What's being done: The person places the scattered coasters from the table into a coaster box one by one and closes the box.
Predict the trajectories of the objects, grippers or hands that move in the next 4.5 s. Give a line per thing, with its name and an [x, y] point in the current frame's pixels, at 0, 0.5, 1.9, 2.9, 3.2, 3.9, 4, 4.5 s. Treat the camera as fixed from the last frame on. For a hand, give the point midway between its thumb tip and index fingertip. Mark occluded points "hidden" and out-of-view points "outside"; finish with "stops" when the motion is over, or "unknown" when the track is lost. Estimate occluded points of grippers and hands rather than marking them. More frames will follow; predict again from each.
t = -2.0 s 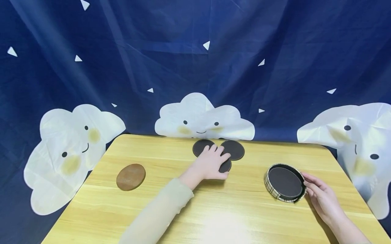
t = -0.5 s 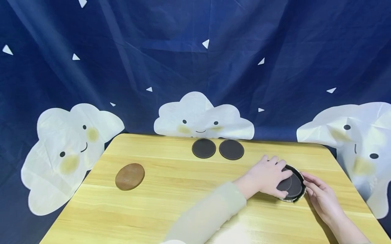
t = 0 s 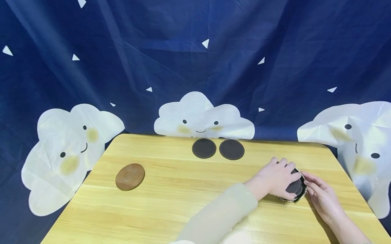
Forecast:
left hand: [298, 188] [301, 189] [287, 177] [241, 149] [231, 147] [213, 148] stops

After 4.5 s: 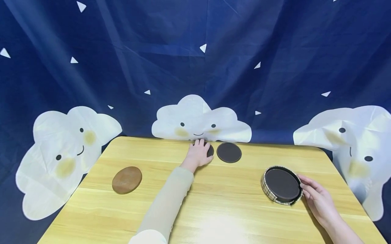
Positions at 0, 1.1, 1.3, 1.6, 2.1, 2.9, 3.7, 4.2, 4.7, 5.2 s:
round black coaster: [203, 150] [203, 153] [205, 153] [210, 153] [221, 155] [250, 164] [277, 179] [283, 183] [286, 184] [286, 184]
left hand: [210, 151] [210, 153] [212, 153] [218, 153] [229, 155] [258, 166] [287, 183] [294, 188] [296, 189] [295, 192]

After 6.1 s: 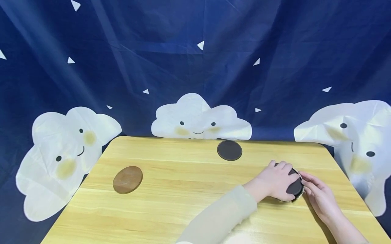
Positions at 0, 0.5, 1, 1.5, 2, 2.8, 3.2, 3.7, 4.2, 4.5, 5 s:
round black coaster: [229, 150] [229, 150] [229, 150] [229, 150] [229, 150] [233, 151] [232, 153] [232, 156] [239, 156] [250, 159] [272, 166]
left hand: [296, 189] [284, 177] [261, 162] [246, 155] [240, 153] [240, 153] [240, 154] [239, 157] [246, 159] [257, 161] [280, 171]

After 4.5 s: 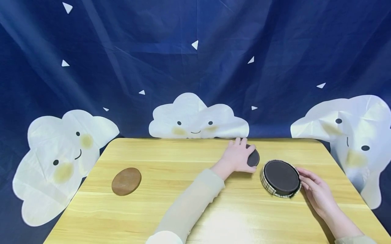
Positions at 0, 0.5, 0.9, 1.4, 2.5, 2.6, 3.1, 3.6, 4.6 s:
round black coaster: [247, 157] [269, 164] [276, 173] [280, 175] [285, 177] [285, 177] [284, 176] stops
left hand: [255, 159] [277, 168] [287, 178] [290, 181] [296, 184] [296, 184] [292, 184] [293, 183] [262, 170]

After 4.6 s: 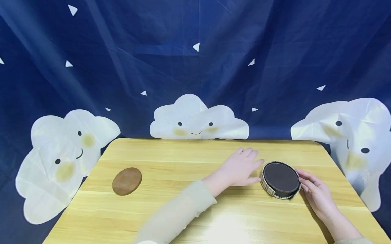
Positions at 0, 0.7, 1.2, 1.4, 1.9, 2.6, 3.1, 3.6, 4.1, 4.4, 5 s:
round brown coaster: [127, 182] [127, 182] [127, 182] [128, 181] [129, 179] [129, 178] [129, 178] [141, 177] [159, 173] [168, 172] [187, 170]
left hand: [262, 171] [207, 163] [162, 164] [149, 167] [136, 177] [135, 177] [136, 178] [147, 178] [165, 174] [174, 173] [193, 172]

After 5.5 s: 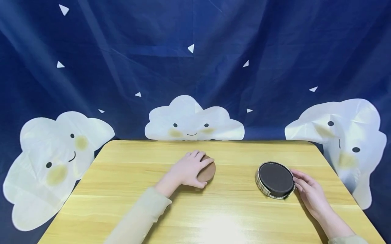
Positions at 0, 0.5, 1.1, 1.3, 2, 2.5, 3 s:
round brown coaster: [203, 169] [224, 167] [250, 170] [257, 171] [277, 176] [279, 177] hidden
left hand: [209, 172] [230, 172] [257, 175] [264, 177] [284, 182] [288, 183] unknown

